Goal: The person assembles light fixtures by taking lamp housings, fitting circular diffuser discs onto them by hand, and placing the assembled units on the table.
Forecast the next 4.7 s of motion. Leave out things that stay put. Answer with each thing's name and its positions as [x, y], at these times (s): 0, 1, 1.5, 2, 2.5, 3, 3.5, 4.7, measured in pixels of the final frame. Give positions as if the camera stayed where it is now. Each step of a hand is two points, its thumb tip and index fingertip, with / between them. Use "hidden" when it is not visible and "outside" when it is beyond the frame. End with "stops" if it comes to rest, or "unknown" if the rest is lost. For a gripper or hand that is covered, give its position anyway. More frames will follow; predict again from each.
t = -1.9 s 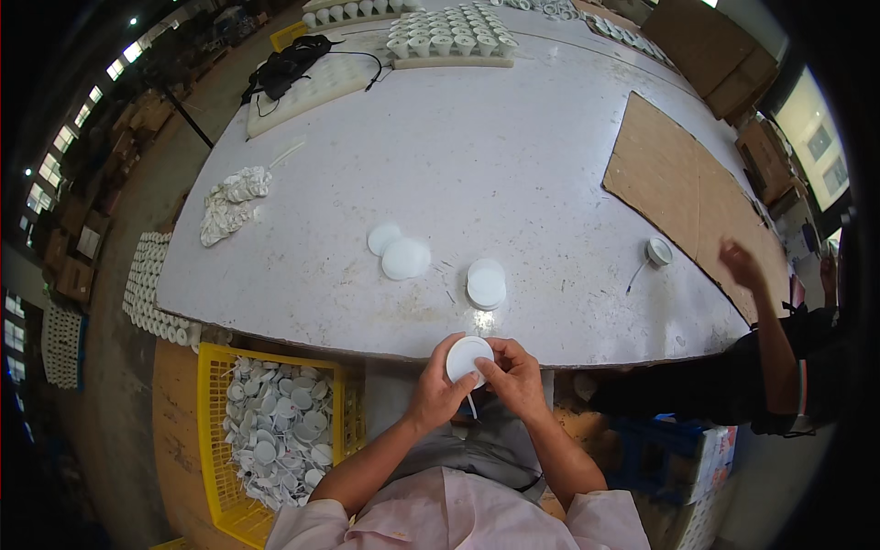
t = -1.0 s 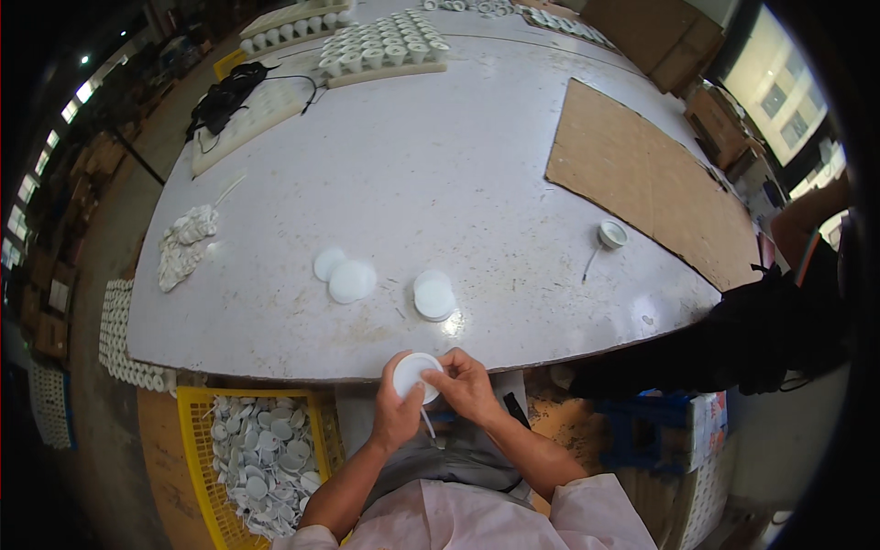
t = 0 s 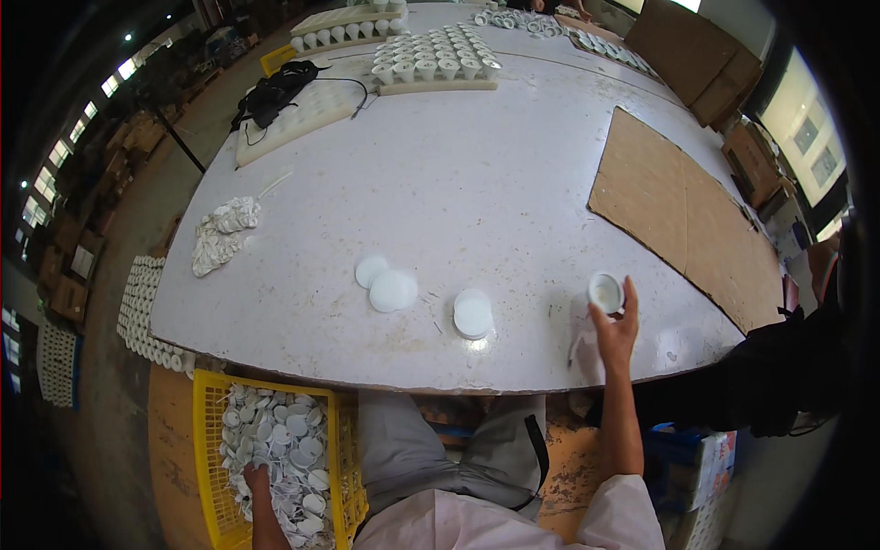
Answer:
white round lamp housing with wire: [605, 293] [432, 403] [442, 403] [465, 386] [470, 382] [468, 385] [465, 389] hidden
white diffuser disc: hidden [487, 310] [530, 321] [518, 355] [495, 379] [468, 384] [465, 388] hidden
left hand: [266, 463]/[258, 458] [451, 426]/[431, 385] [457, 425]/[440, 384] [475, 413]/[459, 365] [482, 413]/[459, 356] [472, 394]/[458, 361] [458, 396]/[455, 367] [289, 481]/[284, 480]
right hand: [593, 309]/[629, 281] [494, 309]/[506, 294] [537, 326]/[536, 325] [531, 368]/[532, 358] [509, 391]/[506, 381] [486, 403]/[472, 393] [473, 415]/[467, 397] [558, 358]/[557, 345]

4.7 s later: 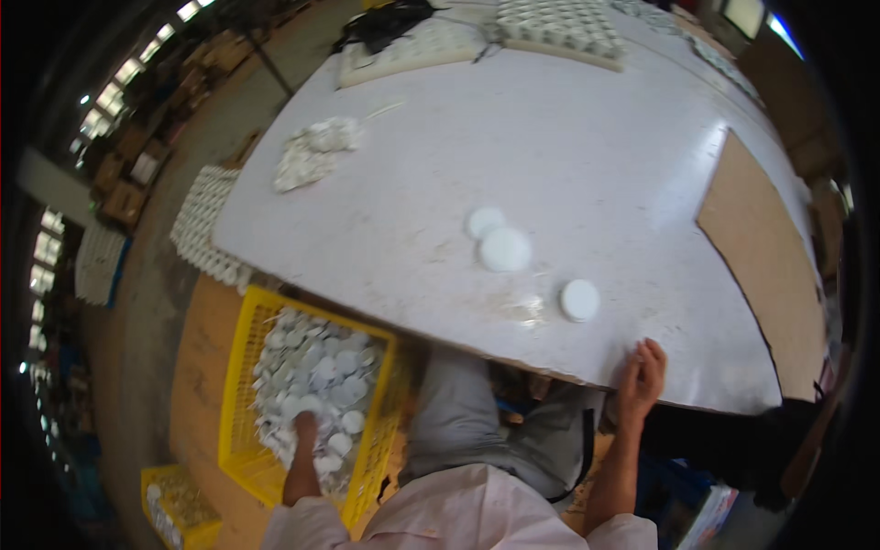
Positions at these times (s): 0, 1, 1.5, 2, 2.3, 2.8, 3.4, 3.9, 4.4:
white round lamp housing with wire: hidden hidden [724, 288] [743, 294] [697, 315] [621, 381] [528, 381] [523, 380] [554, 383]
white diffuser disc: hidden hidden hidden hidden hidden hidden [589, 301] [595, 301] [645, 325]
left hand: [332, 412]/[328, 409] [356, 412]/[344, 383] [320, 439]/[313, 416] [366, 400]/[363, 391] [446, 396]/[449, 381] [584, 419]/[583, 386] [545, 403]/[529, 362] [539, 404]/[521, 359] [554, 407]/[544, 354]
right hand: [643, 364]/[647, 350] [683, 342]/[690, 334] [675, 363]/[681, 353] [716, 331]/[722, 340] [691, 384]/[694, 385] [594, 446]/[587, 441] [564, 434]/[570, 421] [604, 304]/[616, 292] [644, 337]/[648, 331]

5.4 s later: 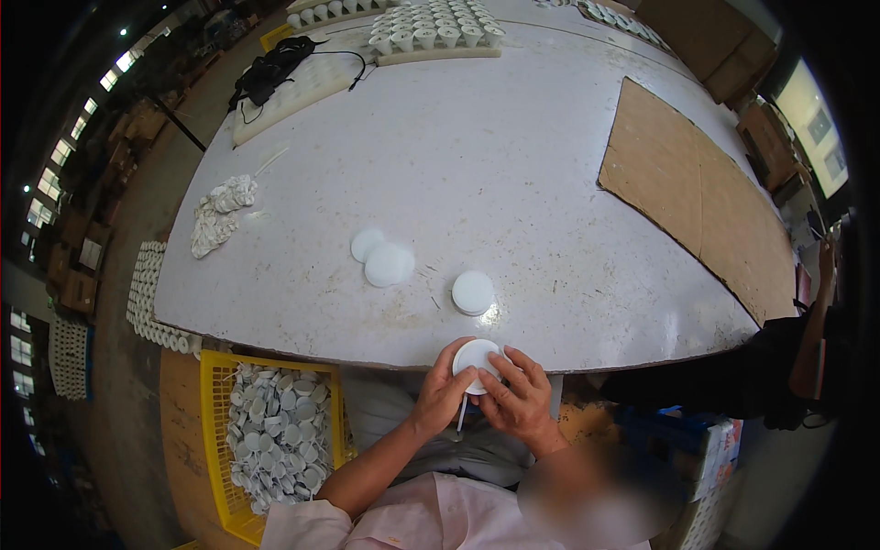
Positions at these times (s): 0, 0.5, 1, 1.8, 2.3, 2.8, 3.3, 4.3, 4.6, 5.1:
white round lamp housing with wire: [478, 366] [467, 366] [369, 391] hidden hidden hidden hidden hidden hidden hidden
white round lamp housing with wire: hidden hidden [685, 285] [596, 253] [414, 378] [403, 387] [435, 378] [460, 370] [458, 365] [461, 372]
white diffuser disc: [478, 366] [469, 366] [368, 393] hidden hidden hidden hidden hidden hidden hidden
white diffuser disc: hidden hidden hidden [469, 288] [469, 288] [479, 289] [513, 303] [523, 337] [494, 362] [461, 370]
left hand: [472, 368]/[472, 341] [466, 364]/[468, 341] [365, 393]/[367, 365] [260, 439]/[248, 431] [457, 404]/[428, 354] [444, 405]/[410, 366] [460, 401]/[432, 358] [464, 395]/[444, 349] [467, 392]/[446, 341] [468, 381]/[452, 343]
right hand: [489, 392]/[482, 373] [485, 392]/[478, 378] [522, 372]/[521, 355] [589, 275]/[623, 243] [437, 411]/[450, 348] [486, 292]/[499, 276] [519, 311]/[521, 303] [529, 352]/[534, 349] [504, 359]/[502, 346] [471, 369]/[476, 354]

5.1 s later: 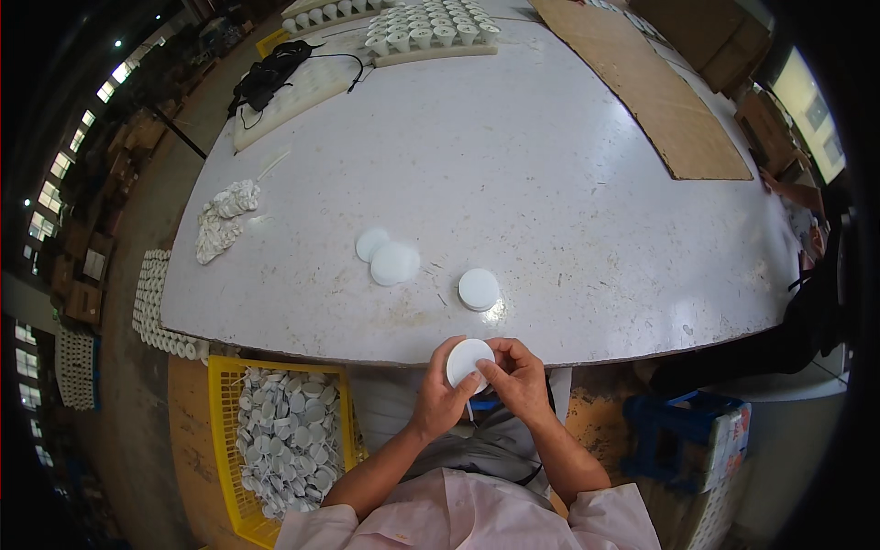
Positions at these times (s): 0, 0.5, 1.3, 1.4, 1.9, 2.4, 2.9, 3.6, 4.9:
white diffuser disc: [373, 243] [373, 243] [373, 243] [373, 243] [373, 243] [383, 234] [361, 258] [348, 268] [331, 315]
small pile of white diffuser discs: [395, 263] [395, 263] [395, 263] [385, 263] [399, 257] [400, 254] [386, 267] [350, 269] [334, 316]
left hand: [477, 376]/[461, 338] [466, 377]/[459, 344] [273, 431]/[269, 426] [274, 435]/[267, 431] [363, 274]/[357, 258] [387, 258]/[374, 227] [371, 268]/[354, 252] [346, 270]/[347, 259] [327, 321]/[326, 302]
right hand: [480, 364]/[484, 349] [474, 366]/[485, 359] [398, 276]/[419, 248] [392, 276]/[415, 247] [401, 282]/[418, 238] [403, 279]/[417, 241] [388, 284]/[396, 252] [389, 293]/[398, 258] [407, 363]/[401, 321]

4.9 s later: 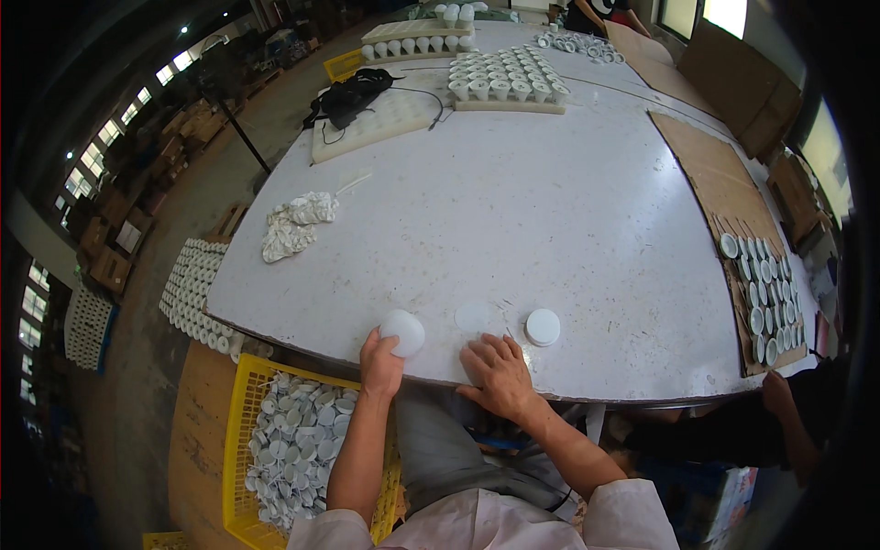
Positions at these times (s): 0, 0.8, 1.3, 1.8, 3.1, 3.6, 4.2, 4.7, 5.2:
small pile of white diffuser discs: [401, 334] [412, 336] [439, 340] [475, 333] [540, 323] [537, 319] [538, 298] stops
stack of white diffuser discs: [543, 327] [543, 327] [543, 327] [543, 327] [540, 327] [537, 323] [536, 302] [535, 302] [543, 305]
left hand: [394, 338]/[394, 320] [405, 345]/[405, 324] [438, 348]/[429, 314] [467, 338]/[465, 315] [531, 348]/[523, 307] [526, 337]/[524, 303] [534, 321]/[516, 274] [531, 312]/[513, 277] [414, 295]/[414, 281]
right hand: [465, 387]/[467, 348] [458, 320]/[465, 304] [456, 354]/[445, 325] [475, 359]/[484, 315] [545, 349]/[553, 291] [543, 340]/[550, 295] [566, 338]/[579, 301] [591, 360]/[601, 340] [599, 365]/[604, 351]

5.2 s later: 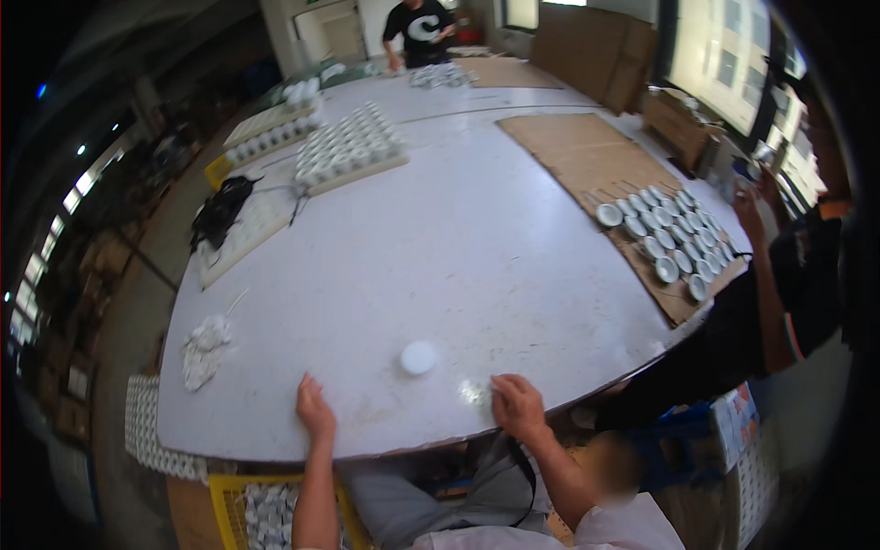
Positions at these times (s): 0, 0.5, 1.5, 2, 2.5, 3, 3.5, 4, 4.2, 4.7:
white round lamp housing with wire: hidden hidden hidden [591, 309] [564, 330] [411, 448] [407, 458] [414, 456] [415, 449] [412, 439]
white diffuser disc: hidden hidden hidden hidden hidden hidden [433, 353] [454, 355] [461, 373] [461, 410]
left hand: [311, 388]/[307, 376] [325, 391]/[327, 390] [326, 393]/[327, 393] [318, 393]/[319, 393] [409, 438]/[405, 422] [436, 466]/[408, 431] [432, 473]/[406, 442] [436, 472]/[411, 441] [439, 468]/[416, 436] [436, 462]/[402, 421]
right hand: [497, 393]/[495, 380] [506, 392]/[501, 379] [507, 394]/[504, 385] [563, 366]/[581, 343] [555, 351]/[577, 315] [431, 437]/[431, 397] [442, 347]/[454, 351] [462, 359]/[464, 358] [468, 378]/[468, 374] [470, 421]/[465, 413]

